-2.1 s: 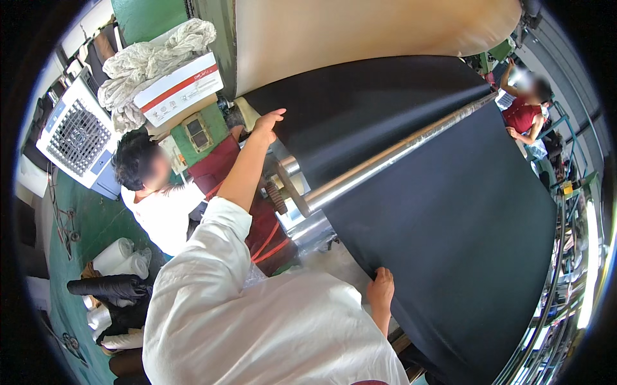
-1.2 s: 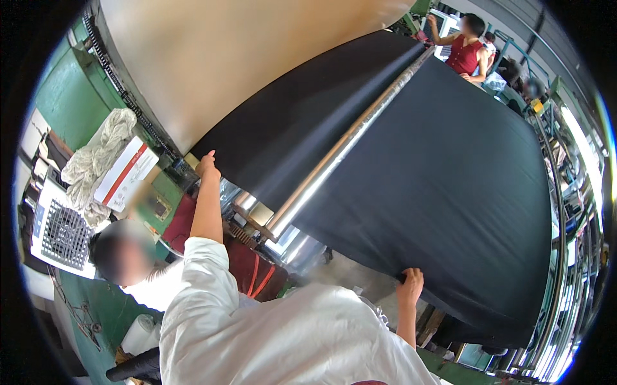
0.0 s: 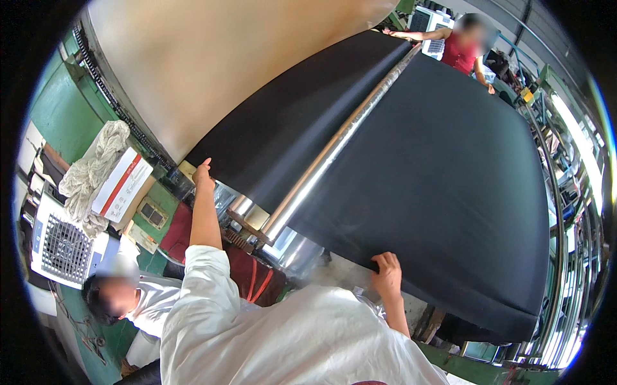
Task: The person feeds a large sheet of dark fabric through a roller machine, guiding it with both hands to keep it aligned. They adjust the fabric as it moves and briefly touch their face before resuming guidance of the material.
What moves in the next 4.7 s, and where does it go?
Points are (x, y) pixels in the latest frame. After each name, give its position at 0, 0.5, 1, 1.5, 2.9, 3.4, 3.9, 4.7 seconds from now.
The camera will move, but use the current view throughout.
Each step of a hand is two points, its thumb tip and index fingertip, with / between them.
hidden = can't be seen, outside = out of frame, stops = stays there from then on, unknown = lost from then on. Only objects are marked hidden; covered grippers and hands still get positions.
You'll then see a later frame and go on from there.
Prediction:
left hand: (210, 166)/(210, 156) (211, 159)/(213, 154) (201, 159)/(211, 156) (215, 155)/(221, 153) (222, 154)/(225, 151) (213, 155)/(221, 153) (224, 155)/(219, 153) (226, 152)/(226, 152)
right hand: (379, 270)/(378, 261) (393, 283)/(395, 277) (378, 275)/(379, 267) (413, 273)/(417, 263) (390, 266)/(389, 258) (385, 270)/(385, 266) (389, 264)/(388, 256) (378, 268)/(377, 261)

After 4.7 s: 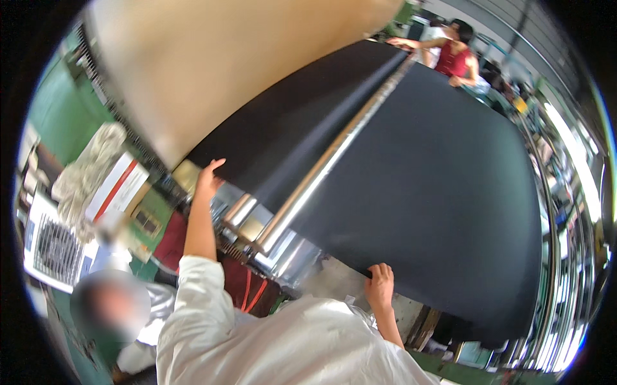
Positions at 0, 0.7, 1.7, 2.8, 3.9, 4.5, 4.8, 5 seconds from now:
large black fabric sheet: (381, 175) (387, 182) (394, 180) (381, 178) stops
left hand: (222, 160)/(222, 160) (205, 155)/(215, 153) (219, 155)/(219, 152) (208, 156)/(216, 154) (220, 153)/(220, 152) (219, 153)/(218, 153) stops
right hand: (372, 279)/(372, 271) (400, 288)/(402, 283) (404, 279)/(407, 268) (392, 285)/(393, 277) (400, 282)/(401, 273) (396, 281)/(396, 273) (408, 282)/(408, 274) (406, 284)/(406, 275)

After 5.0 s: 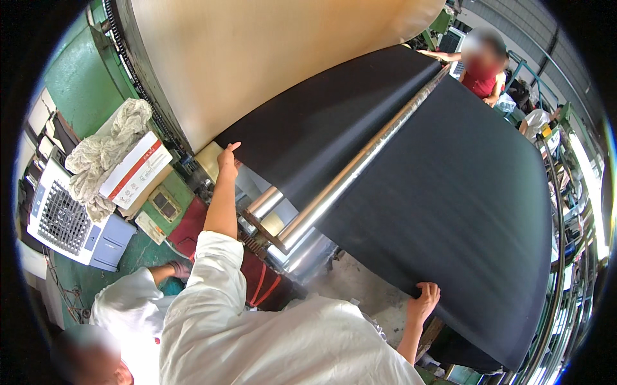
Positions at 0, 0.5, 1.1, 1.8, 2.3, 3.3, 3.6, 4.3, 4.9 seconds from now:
large black fabric sheet: (410, 190) (405, 194) (419, 190) (415, 190) (417, 188) (440, 211) (445, 211) (418, 204) (406, 200)
small white tag: hidden hidden hidden (516, 348) (516, 348) (516, 348) (477, 338) (463, 327) (443, 325)
left hand: (242, 142)/(239, 141) (243, 141)/(243, 138) (259, 147)/(256, 144) (249, 148)/(250, 146) (245, 148)/(250, 146) (233, 143)/(242, 143) (234, 142)/(242, 142) (238, 140)/(247, 140) (231, 140)/(240, 139)
right hand: (417, 296)/(419, 288) (402, 292)/(401, 280) (413, 309)/(415, 299) (429, 305)/(431, 293) (408, 309)/(410, 300) (410, 301)/(413, 292) (439, 342)/(440, 342) (433, 329)/(436, 329) (399, 330)/(400, 330)

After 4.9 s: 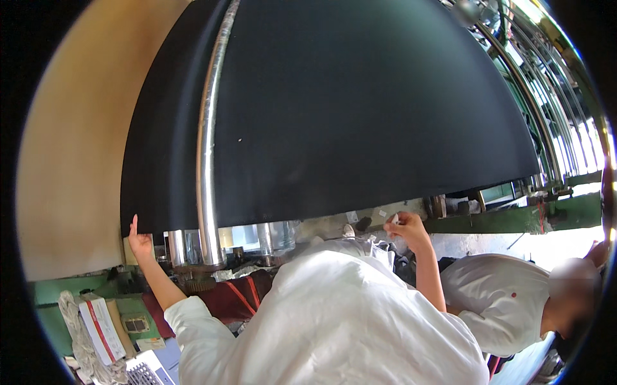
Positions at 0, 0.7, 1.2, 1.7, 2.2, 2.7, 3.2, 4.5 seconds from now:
large black fabric sheet: (294, 111) (281, 114) (271, 109) (273, 110) (290, 96) (315, 87) (299, 92) (279, 98)
small white tag: (395, 219) (382, 229) hidden hidden hidden hidden hidden hidden
right hand: (386, 227)/(388, 225) (402, 197)/(398, 207) (399, 186)/(401, 192) (368, 202)/(369, 210) (362, 213)/(361, 209) (353, 215)/(356, 208) (358, 214)/(361, 214) (372, 203)/(379, 195)

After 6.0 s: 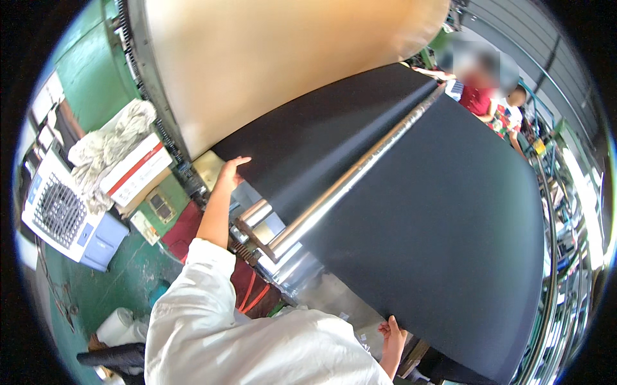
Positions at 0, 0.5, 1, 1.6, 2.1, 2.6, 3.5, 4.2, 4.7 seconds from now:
left hand: (248, 159)/(244, 154) (242, 158)/(241, 155) (242, 159)/(245, 156) (226, 154)/(236, 155) (225, 156)/(235, 156) (225, 155)/(235, 156) (218, 158)/(226, 158) (227, 155)/(237, 155) (231, 155)/(241, 157)
right hand: (393, 317)/(391, 317) (409, 317)/(407, 318) (408, 312)/(407, 310) (378, 312)/(372, 316) (433, 323)/(430, 322) (386, 321)/(377, 323) (400, 321)/(388, 324) (422, 324)/(412, 324) (390, 319)/(378, 323)

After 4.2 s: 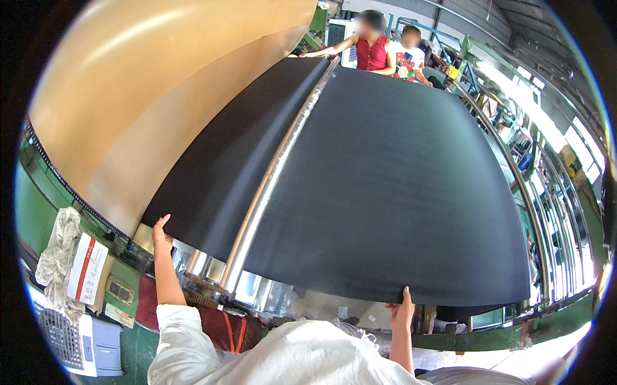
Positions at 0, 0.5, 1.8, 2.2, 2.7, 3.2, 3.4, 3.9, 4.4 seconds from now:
large black fabric sheet: (335, 193) (335, 195) (331, 190) (320, 198) (321, 198) (321, 194) (327, 191) (329, 188) (332, 187)
left hand: (160, 217)/(169, 213) (163, 216)/(172, 213) (165, 216)/(167, 216) (163, 217)/(170, 214) (161, 218)/(168, 214) (159, 220)/(166, 215) (159, 221)/(164, 217) (167, 216)/(175, 213) (176, 223)/(182, 219)
right hand: (406, 287)/(396, 292) (372, 297)/(363, 306) (389, 298)/(390, 303) (424, 301)/(428, 285) (405, 297)/(404, 294) (374, 299)/(373, 296) (368, 299)/(366, 294) (396, 302)/(395, 298) (357, 302)/(357, 294)

